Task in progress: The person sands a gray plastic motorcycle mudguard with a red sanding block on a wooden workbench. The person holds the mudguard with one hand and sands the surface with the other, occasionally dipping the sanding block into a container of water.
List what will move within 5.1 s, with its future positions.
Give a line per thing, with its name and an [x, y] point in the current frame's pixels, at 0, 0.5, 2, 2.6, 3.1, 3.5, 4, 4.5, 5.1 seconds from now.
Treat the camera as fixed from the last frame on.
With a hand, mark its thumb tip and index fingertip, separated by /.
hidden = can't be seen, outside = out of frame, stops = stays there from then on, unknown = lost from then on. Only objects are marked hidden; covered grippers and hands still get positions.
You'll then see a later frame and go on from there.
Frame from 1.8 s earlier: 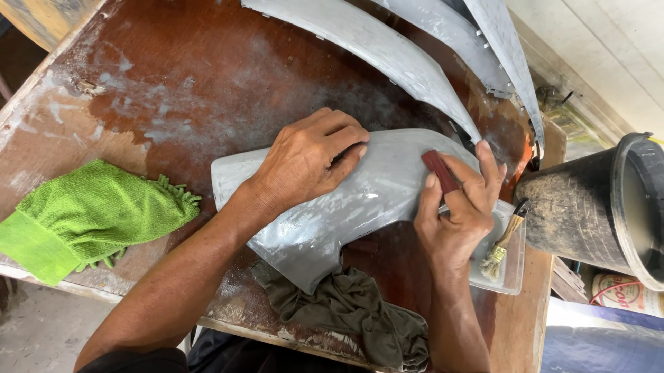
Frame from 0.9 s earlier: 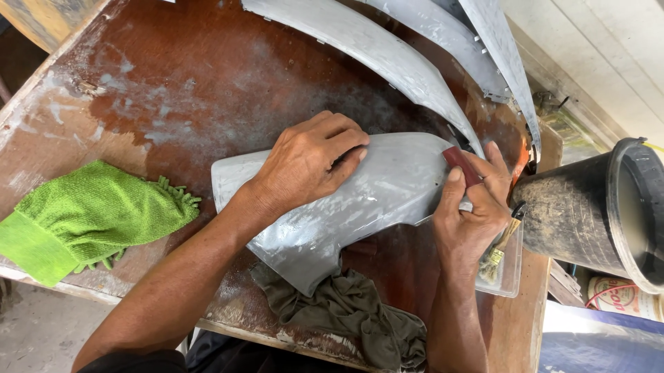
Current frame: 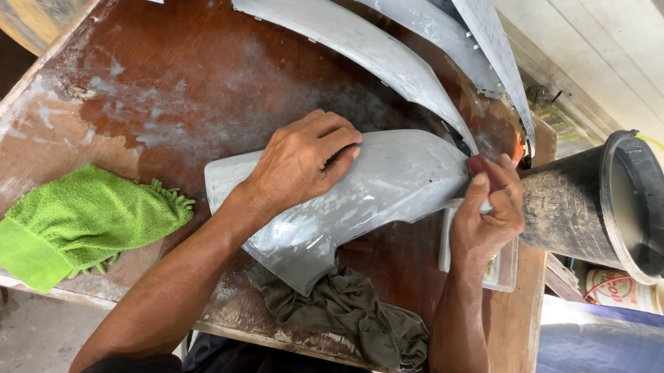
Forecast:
red sanding block: [485, 173] [471, 174] [414, 157] [425, 149] [449, 147] [448, 146] [468, 157] [475, 164] [442, 167]
right hand: [485, 173]/[474, 163] [467, 174]/[457, 166] [410, 161]/[402, 169] [424, 154]/[418, 156] [448, 152]/[437, 156] [451, 151]/[440, 154] [466, 162]/[455, 171] [471, 171]/[460, 182] [441, 169]/[426, 172]

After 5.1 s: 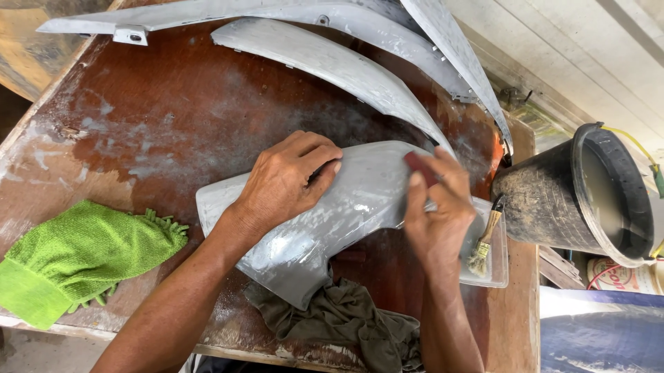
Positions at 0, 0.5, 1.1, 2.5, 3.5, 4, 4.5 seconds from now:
red sanding block: [419, 168] [416, 173] [437, 173] [444, 183] [452, 185] [432, 186] [414, 184]
wide gray plastic mudguard: [330, 214] [331, 214] [332, 215] [365, 199] stops
left hand: [333, 161]/[337, 161] [331, 161]/[338, 160] [332, 161]/[338, 161] [341, 159]/[349, 154] stops
right hand: [418, 169]/[405, 174] [411, 175]/[402, 172] [437, 171]/[427, 165] [442, 183]/[434, 180] [452, 185]/[440, 185] [430, 187]/[422, 186] [411, 186]/[407, 187]

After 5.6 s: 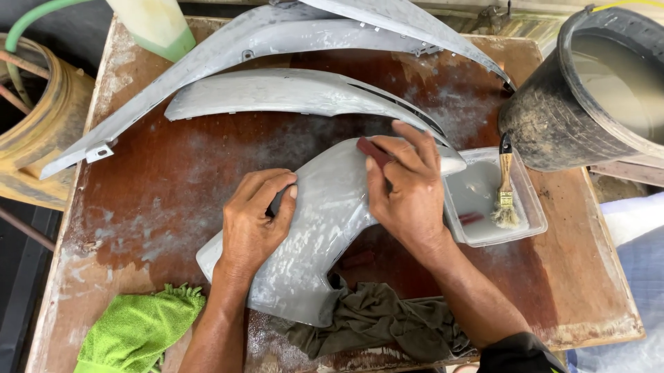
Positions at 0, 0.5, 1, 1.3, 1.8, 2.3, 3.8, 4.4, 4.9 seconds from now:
red sanding block: [375, 152] [368, 152] [362, 155] [350, 159] [371, 141] [410, 143] [391, 170] [410, 152] [401, 155]
left hand: [290, 186]/[295, 178] [290, 187]/[295, 180] [289, 186]/[294, 180] [287, 187]/[292, 181] [287, 188]/[291, 180] [287, 189]/[292, 181] [378, 202]/[362, 149] [376, 202]/[352, 147] [375, 201]/[347, 142]
right hand: [370, 161]/[370, 169] [363, 161]/[366, 171] [358, 163]/[358, 175] [346, 169]/[350, 178] [370, 149]/[370, 163] [405, 146]/[405, 165] [386, 176]/[390, 193] [394, 167]/[396, 181] [383, 169]/[388, 185]

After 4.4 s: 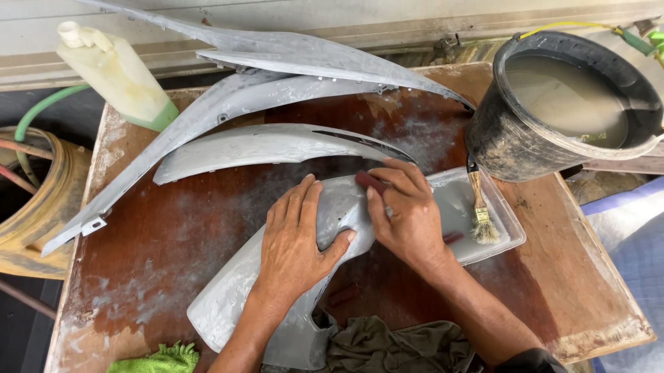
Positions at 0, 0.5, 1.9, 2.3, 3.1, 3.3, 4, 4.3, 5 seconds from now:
red sanding block: [370, 183] [362, 187] [333, 184] [371, 180] [379, 185] [356, 209] [383, 188] [374, 185] [351, 187]
right hand: [357, 199]/[364, 211] [347, 202]/[357, 215] [330, 192]/[338, 207] [369, 187]/[372, 204] [378, 191]/[378, 208] [353, 218]/[358, 232] [383, 192]/[380, 208] [369, 194]/[372, 208] [350, 195]/[356, 210]

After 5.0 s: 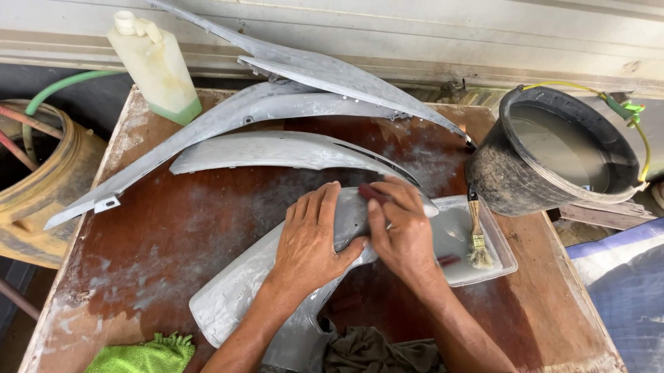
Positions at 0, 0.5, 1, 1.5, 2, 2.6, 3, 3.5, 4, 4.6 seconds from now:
red sanding block: [373, 194] [363, 194] [352, 191] [361, 189] [418, 184] [417, 191] [392, 198] [336, 262] [327, 278] [343, 242]
wide gray plastic mudguard: [314, 254] [313, 254] [313, 254] [317, 253] [326, 256] [336, 252] [330, 254] [313, 259] [304, 260] [300, 263]
left hand: [360, 241]/[338, 184] [361, 241]/[336, 183] [362, 240]/[335, 182] [362, 240]/[336, 183] [374, 231]/[350, 188] [388, 233]/[368, 187] [340, 240]/[314, 202] [292, 240]/[279, 220] [280, 239]/[271, 233] [273, 241]/[270, 237]
right hand: [372, 201]/[375, 216] [362, 201]/[365, 218] [372, 198]/[377, 216] [358, 198]/[365, 218] [418, 187]/[416, 212] [418, 193]/[423, 224] [391, 212]/[386, 207] [337, 276]/[338, 279] [327, 291]/[322, 284] [340, 251]/[352, 275]

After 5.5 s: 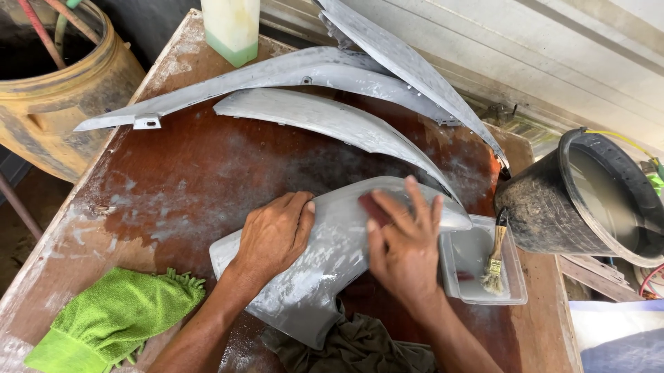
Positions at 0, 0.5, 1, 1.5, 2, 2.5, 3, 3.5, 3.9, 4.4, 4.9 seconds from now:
red sanding block: [375, 209] [387, 190] [389, 184] [384, 183] [362, 190] [331, 203] [318, 208] [342, 212] [349, 218] [340, 235] [351, 248]
left hand: [311, 205]/[310, 203] [309, 204]/[310, 204] [310, 205]/[310, 205] [310, 205]/[311, 207] [305, 207]/[309, 194] [298, 211]/[304, 183] [299, 214]/[304, 180] [305, 207]/[310, 198] [303, 207]/[305, 199] stops
right hand: [371, 218]/[376, 236] [385, 198]/[384, 213] [386, 192]/[388, 209] [382, 192]/[381, 208] [360, 202]/[363, 215] [326, 213]/[334, 225] [318, 219]/[325, 229] [339, 224]/[347, 236] [345, 232]/[351, 246] [340, 248]/[338, 241] [347, 259]/[348, 261]

